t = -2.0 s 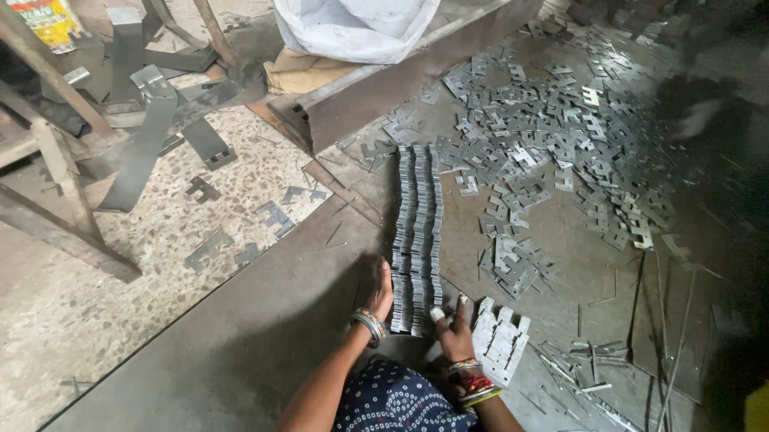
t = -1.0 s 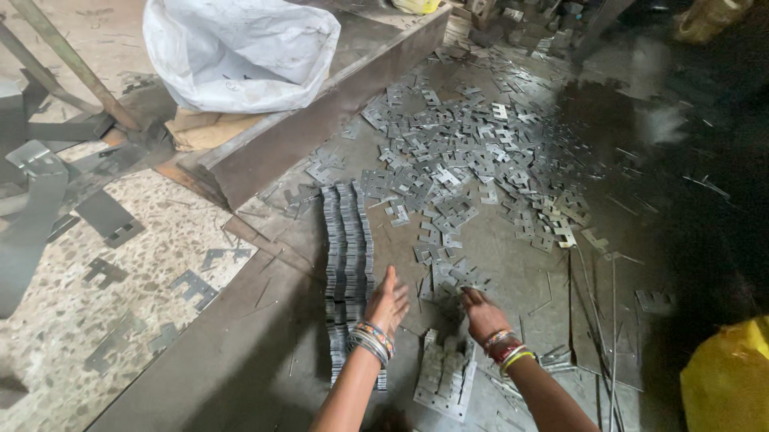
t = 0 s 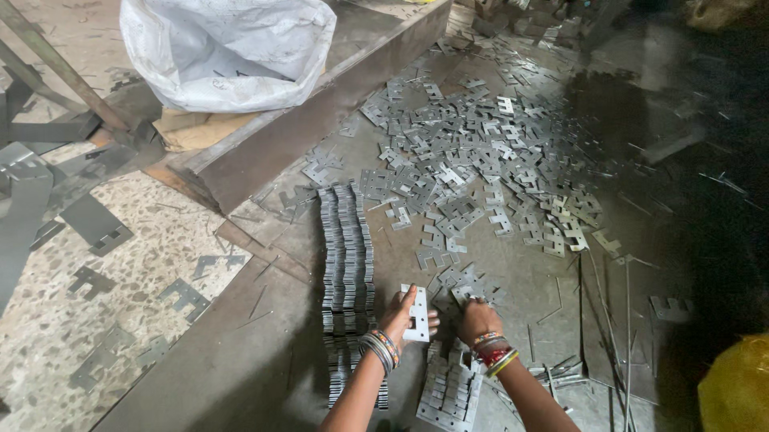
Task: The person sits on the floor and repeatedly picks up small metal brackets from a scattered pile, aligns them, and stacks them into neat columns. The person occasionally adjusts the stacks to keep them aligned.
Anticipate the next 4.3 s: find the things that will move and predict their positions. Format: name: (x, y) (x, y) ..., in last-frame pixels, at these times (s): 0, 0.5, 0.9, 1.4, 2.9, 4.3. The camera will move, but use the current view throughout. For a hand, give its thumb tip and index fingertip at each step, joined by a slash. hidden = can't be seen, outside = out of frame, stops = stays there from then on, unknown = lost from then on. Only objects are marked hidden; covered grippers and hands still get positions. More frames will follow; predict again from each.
bunch of E-shaped metal plates: (416, 314) (415, 319) (423, 307) (411, 311) (411, 312) (404, 291)
left hand: (413, 287)/(419, 296) (409, 284)/(425, 297) (394, 276)/(418, 284) (406, 281)/(410, 287) (419, 302)/(407, 280) (411, 284)/(406, 272)
right hand: (462, 315)/(469, 311) (452, 319)/(455, 290) (466, 293)/(463, 283) (461, 290)/(463, 281) (481, 291)/(484, 282) (445, 301)/(444, 292)

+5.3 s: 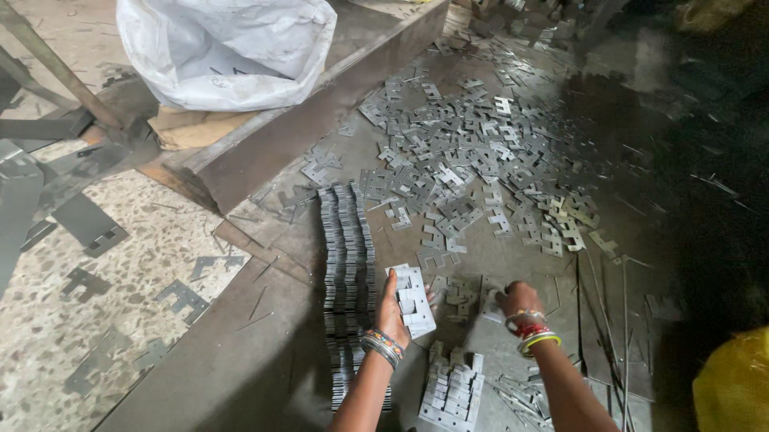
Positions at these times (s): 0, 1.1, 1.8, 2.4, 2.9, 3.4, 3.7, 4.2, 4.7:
bunch of E-shaped metal plates: (412, 300) (411, 310) (413, 310) (406, 306) (408, 319) (413, 320) (415, 320) (421, 321) (439, 319)
left hand: (389, 274)/(416, 275) (410, 287)/(412, 286) (386, 276)/(419, 286) (373, 272)/(412, 283) (376, 279)/(413, 293) unknown
right hand: (496, 295)/(506, 291) (476, 308)/(487, 299) (462, 301)/(472, 279) (451, 324)/(456, 307) (451, 265)/(446, 241) (423, 234)/(437, 211) (430, 251)/(438, 230) (490, 312)/(487, 284) (504, 326)/(512, 318)

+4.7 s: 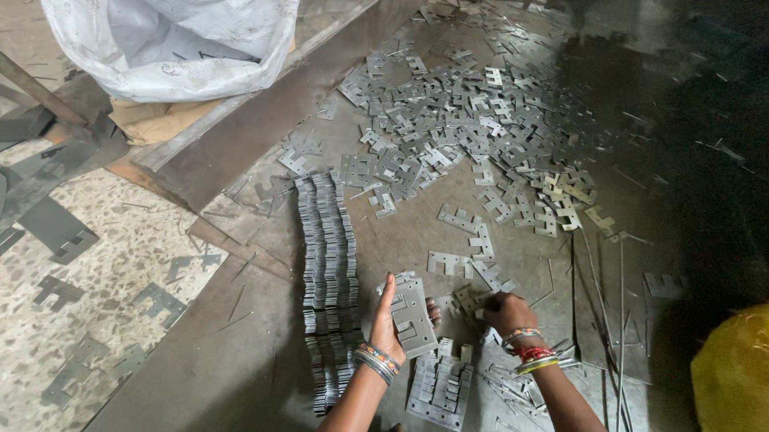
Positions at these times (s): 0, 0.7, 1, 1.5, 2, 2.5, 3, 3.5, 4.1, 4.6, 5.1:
bunch of E-shaped metal plates: (412, 316) (408, 317) (406, 315) (408, 311) (401, 317) (396, 318) (399, 310) (400, 311) (395, 307) stops
E-shaped metal plate: (459, 218) (459, 218) (459, 218) (459, 218) (459, 218) (459, 218) (459, 218) (459, 218) (459, 218) (445, 221) (442, 265)
left hand: (385, 278)/(418, 291) (392, 281)/(409, 293) (378, 280)/(403, 284) (406, 303)/(400, 290) (386, 286)/(398, 285) (385, 293)/(398, 292) (388, 282)/(398, 286) (382, 280)/(405, 288) (384, 283)/(392, 283) (366, 274)/(399, 285) (382, 279)/(387, 279)
right hand: (485, 314)/(494, 305) (477, 308)/(484, 296) (450, 303)/(453, 285) (484, 306)/(484, 296) (456, 298)/(461, 274) (470, 309)/(469, 295) (485, 247)/(496, 243) (464, 280)/(464, 257) (452, 267)/(453, 256) (450, 232)/(455, 215) (456, 261)/(454, 248)

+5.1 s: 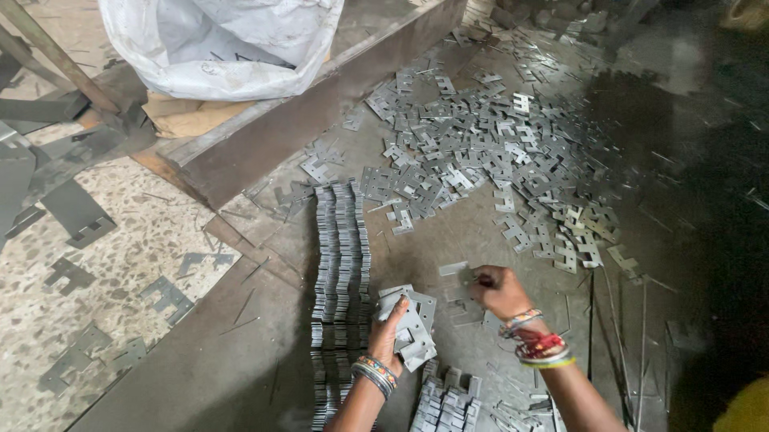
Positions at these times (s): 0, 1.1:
bunch of E-shaped metal plates: (411, 325) (463, 329)
left hand: (403, 300)/(407, 300) (449, 341)/(449, 312)
right hand: (476, 289)/(475, 275) (493, 352)/(511, 311)

